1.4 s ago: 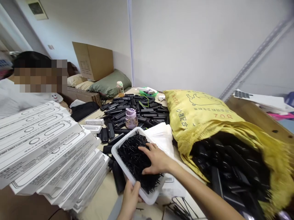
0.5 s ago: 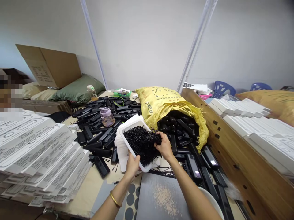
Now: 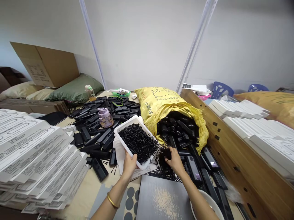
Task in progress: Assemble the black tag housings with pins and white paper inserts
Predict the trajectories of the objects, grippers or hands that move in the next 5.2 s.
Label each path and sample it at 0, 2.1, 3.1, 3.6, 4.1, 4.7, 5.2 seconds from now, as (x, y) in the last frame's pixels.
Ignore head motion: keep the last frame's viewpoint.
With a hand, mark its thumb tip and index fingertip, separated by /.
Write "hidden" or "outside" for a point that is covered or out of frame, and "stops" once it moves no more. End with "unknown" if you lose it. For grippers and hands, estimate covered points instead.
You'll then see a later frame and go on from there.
white plastic tray of black pins: (137, 141) (140, 139) (130, 110) (117, 102) (104, 94) stops
left hand: (137, 155)/(133, 148) (140, 149)/(138, 149) (128, 111)/(130, 112) unknown
right hand: (167, 157)/(166, 148) (154, 146)/(155, 135) (173, 168)/(170, 166) unknown

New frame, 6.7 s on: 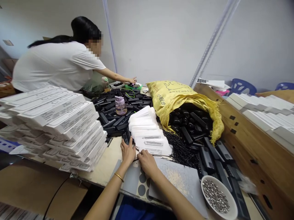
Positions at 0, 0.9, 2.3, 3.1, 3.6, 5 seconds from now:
stack of flat white cartons: (147, 131) (151, 129) (149, 124) (149, 125) (150, 125) (153, 124)
cluster of black housings: (126, 136) (125, 122) (122, 127) (117, 124) (116, 119) (121, 120)
left hand: (132, 147)/(130, 137) (143, 110)/(138, 109) (132, 134)/(130, 127) (130, 129)/(124, 122) (128, 126)/(125, 119) (171, 131)/(172, 127)
right hand: (141, 159)/(138, 158) (154, 151)/(149, 146) (153, 143)/(150, 141) (153, 143)/(151, 141) (153, 141)/(151, 141) (200, 158)/(196, 158)

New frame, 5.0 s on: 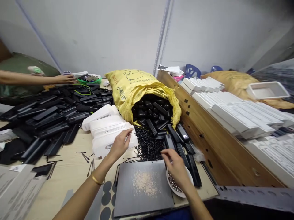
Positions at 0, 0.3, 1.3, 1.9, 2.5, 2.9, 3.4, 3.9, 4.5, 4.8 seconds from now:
black plastic housing: hidden hidden (81, 163) (63, 165) (123, 166) (128, 166) (112, 175) (130, 165) (126, 157) (126, 157)
left hand: (132, 134)/(133, 129) (159, 130)/(150, 118) (80, 166)/(84, 164) (59, 168)/(64, 166) (114, 160)/(118, 153) (121, 162)/(123, 156) (124, 175)/(123, 166) (132, 157)/(129, 153) (117, 152)/(115, 137) (120, 147)/(114, 130)
right hand: (163, 156)/(160, 156) (175, 176)/(172, 177) (113, 189)/(108, 191) (110, 173)/(105, 173) (143, 161)/(143, 161) (145, 168)/(143, 170) (148, 173)/(147, 169) (145, 152)/(143, 155) (131, 146)/(132, 145) (131, 144)/(131, 143)

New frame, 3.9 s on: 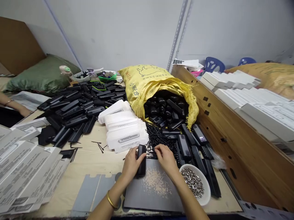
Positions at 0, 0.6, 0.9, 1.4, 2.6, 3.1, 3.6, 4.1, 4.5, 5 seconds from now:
black plastic housing: (142, 160) (137, 152) (137, 152) (137, 152) (137, 152) (134, 154) (145, 155) (143, 160) (147, 155) hidden
white printed carton: (129, 139) (130, 139) (130, 138) (139, 142) (142, 205) (122, 182) (136, 171) (142, 164) (146, 159) (139, 159)
left hand: (143, 153)/(140, 148) (128, 146)/(127, 131) (131, 141)/(126, 125) (141, 151)/(144, 138) (151, 176)/(134, 154) (136, 184)/(127, 162) (142, 169)/(135, 150) (149, 163)/(139, 144) (151, 160)/(142, 141) (147, 162)/(139, 144)
right hand: (156, 149)/(153, 152) (142, 142)/(142, 140) (142, 139)/(142, 138) (150, 132)/(149, 135) (151, 163)/(148, 165) (137, 156)/(132, 155) (151, 149)/(152, 136) (160, 148)/(158, 151) (160, 147)/(160, 143) (143, 158)/(141, 156)

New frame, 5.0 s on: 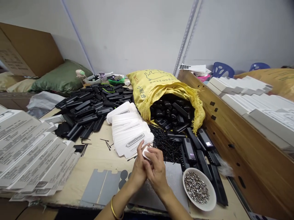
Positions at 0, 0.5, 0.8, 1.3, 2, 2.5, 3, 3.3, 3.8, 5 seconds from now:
white printed carton: (147, 153) (139, 156) (84, 177) (92, 169) stops
black plastic housing: hidden hidden (176, 135) (178, 138) (169, 133) (148, 145) (148, 145) (148, 145) hidden (149, 138)
bunch of black housings: (199, 157) (199, 157) (199, 157) (199, 157) (199, 157) (199, 156) (195, 155) (195, 152) (176, 121) (166, 127)
left hand: (152, 159)/(145, 143) (142, 158)/(136, 148) (108, 155)/(103, 147) (178, 144)/(179, 140) (173, 140)/(167, 131) (179, 169)/(181, 162) (182, 156)/(175, 152) (181, 151)/(178, 145) (166, 119)/(166, 115) (153, 144)/(151, 136)
right hand: (149, 155)/(147, 153) (157, 166)/(155, 154) (190, 177)/(189, 180) (193, 181)/(191, 183) (214, 178)/(216, 168) (204, 162)/(203, 150) (197, 156)/(191, 141) (202, 153)/(198, 137) (180, 118)/(180, 115) (180, 169)/(176, 172)

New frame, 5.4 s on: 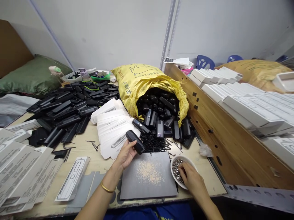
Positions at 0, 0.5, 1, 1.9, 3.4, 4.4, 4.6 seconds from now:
black plastic housing: (135, 142) (136, 153) (134, 155) (137, 162) (127, 155) stops
white printed carton: (119, 141) (119, 141) (119, 141) (119, 141) (115, 164) (131, 188) (133, 189)
left hand: (138, 141)/(137, 136) (135, 149)/(137, 145) (133, 151)/(134, 147) (139, 161)/(135, 153) (122, 152)/(129, 151) (138, 167)/(126, 150) (130, 176)/(129, 155)
right hand: (180, 169)/(179, 171) (157, 160)/(158, 158) (151, 161)/(149, 161) (164, 161)/(162, 155) (130, 137)/(133, 140) (140, 156)/(138, 159) (146, 162)/(145, 162)

